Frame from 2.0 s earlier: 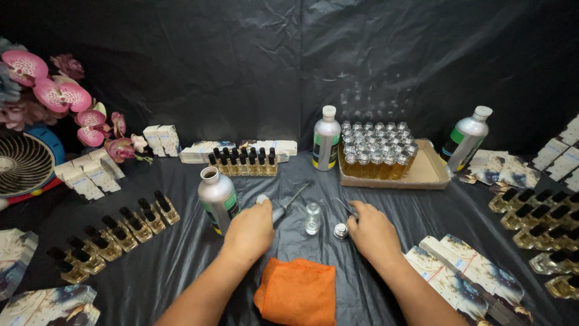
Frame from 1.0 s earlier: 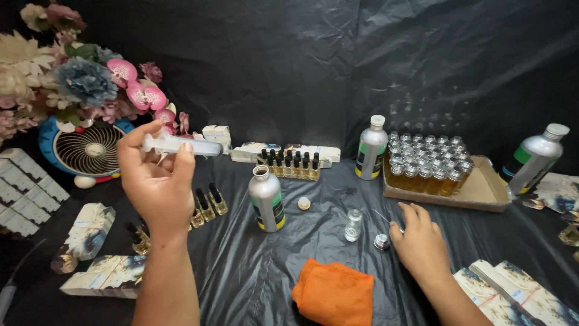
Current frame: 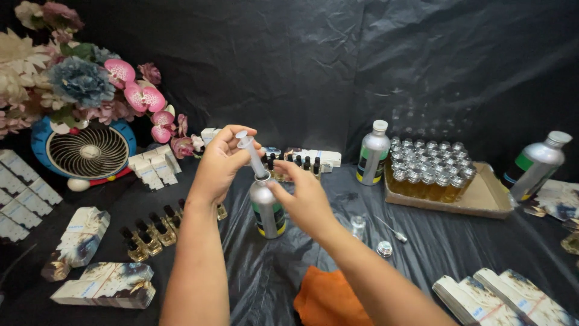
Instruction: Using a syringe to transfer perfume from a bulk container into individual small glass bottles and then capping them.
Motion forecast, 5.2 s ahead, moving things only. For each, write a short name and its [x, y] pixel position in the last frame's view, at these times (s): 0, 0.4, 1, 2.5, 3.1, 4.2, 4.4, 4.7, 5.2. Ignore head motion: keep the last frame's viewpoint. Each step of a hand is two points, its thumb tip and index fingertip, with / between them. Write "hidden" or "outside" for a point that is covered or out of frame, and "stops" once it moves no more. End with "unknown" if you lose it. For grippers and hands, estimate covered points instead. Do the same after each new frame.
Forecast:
left hand: [250, 158]/[257, 131] [256, 165]/[264, 142] [261, 158]/[260, 152] [252, 140]/[247, 140] [247, 133]/[243, 135] [238, 127]/[235, 130] [238, 126]/[235, 130] [242, 127]/[239, 131] [264, 174]/[261, 158]
right hand: [268, 185]/[272, 163] [254, 177]/[261, 169] [253, 180]/[259, 167] stops

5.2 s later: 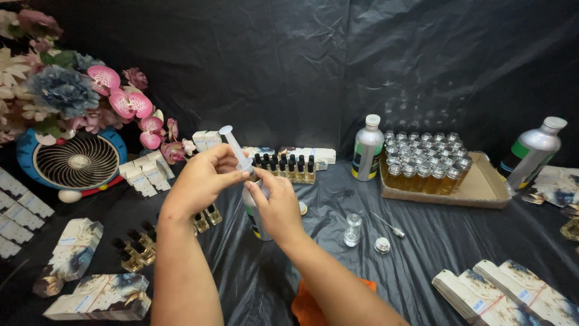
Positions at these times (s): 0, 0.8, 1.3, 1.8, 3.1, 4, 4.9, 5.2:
clear plastic syringe with tube tip: [244, 163] [198, 130] [199, 128] [200, 128] [200, 128] [208, 128] [310, 154] [319, 171]
left hand: [254, 175]/[250, 159] [208, 127]/[191, 114] [208, 126]/[193, 123] [209, 124]/[191, 124] [210, 124]/[190, 125] [209, 121]/[186, 127] [318, 150]/[298, 149] [329, 162]/[319, 156]
right hand: [247, 184]/[252, 169] [329, 203]/[336, 177] [341, 236]/[360, 197] [343, 238]/[357, 204] [346, 237]/[355, 207] stops

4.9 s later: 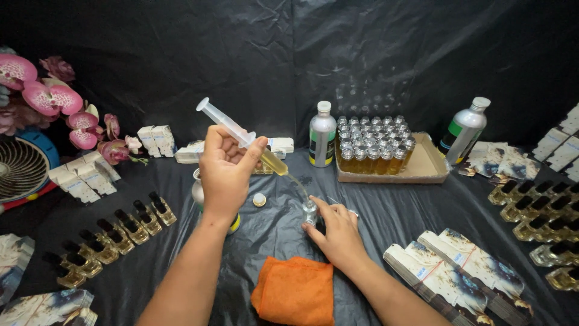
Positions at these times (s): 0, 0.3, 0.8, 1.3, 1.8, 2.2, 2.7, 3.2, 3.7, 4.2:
clear plastic syringe with tube tip: [255, 147] [268, 163] [272, 173] stops
left hand: [264, 141]/[242, 142] [278, 153]/[267, 148] [208, 141]/[269, 168] [221, 140]/[267, 176] [225, 142]/[267, 172] [229, 142]/[268, 169] [233, 143]/[268, 170] [235, 144]/[268, 170] [236, 145]/[267, 170] [240, 148]/[267, 170]

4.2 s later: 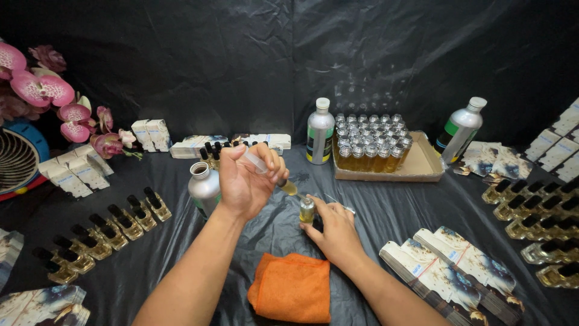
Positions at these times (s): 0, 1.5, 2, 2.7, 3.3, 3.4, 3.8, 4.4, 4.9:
clear plastic syringe with tube tip: [273, 173] [274, 174] [274, 175] [274, 175] [275, 176] [275, 176] [280, 174] [266, 157] [264, 156]
left hand: [239, 144]/[267, 167] [249, 149]/[267, 167] [250, 150]/[267, 166] [254, 153]/[267, 166] [258, 154]/[268, 164] [259, 154]/[269, 163] [296, 170]/[288, 153] [276, 153]/[264, 137] [273, 152]/[261, 139]

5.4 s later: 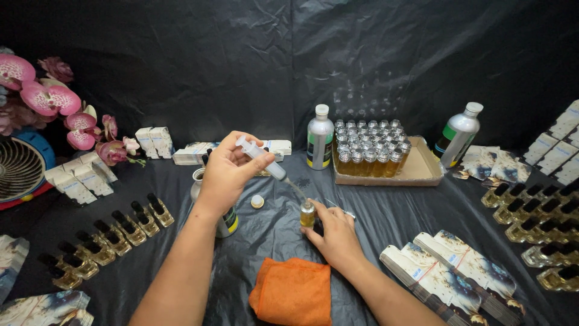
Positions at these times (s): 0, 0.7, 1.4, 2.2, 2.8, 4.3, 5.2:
clear plastic syringe with tube tip: [265, 160] [167, 133] [157, 144] [187, 163] [195, 169] [189, 167] [187, 160]
left hand: [272, 156]/[260, 143] [169, 124]/[138, 107] [169, 143]/[150, 123] [195, 172]/[190, 147] [190, 159]/[186, 153] [179, 140]/[172, 140] [192, 173]/[184, 147]
right hand: [303, 231]/[310, 200] [303, 229]/[312, 198] [298, 223]/[316, 180] [188, 188]/[194, 158] [193, 183]/[199, 171] stops

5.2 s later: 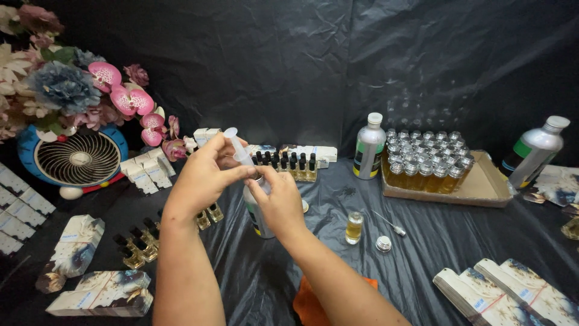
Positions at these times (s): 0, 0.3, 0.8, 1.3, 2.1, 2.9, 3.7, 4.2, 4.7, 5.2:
clear plastic syringe with tube tip: [245, 159] [239, 151] [201, 129] [201, 125] [202, 128] [237, 131] [309, 155] [311, 165] [310, 171] [311, 171]
left hand: [250, 171]/[244, 147] [246, 154]/[239, 132] [210, 125]/[185, 111] [210, 124]/[183, 116] [209, 122]/[180, 121] [238, 122]/[211, 124] [316, 149]/[292, 145] [313, 153]/[302, 140] [270, 145]/[315, 156] [276, 147]/[315, 157]
right hand: [248, 184]/[253, 172] [249, 187]/[260, 160] [323, 198]/[333, 168] [348, 235]/[364, 198] [347, 238]/[359, 203] [349, 237]/[357, 205] stops

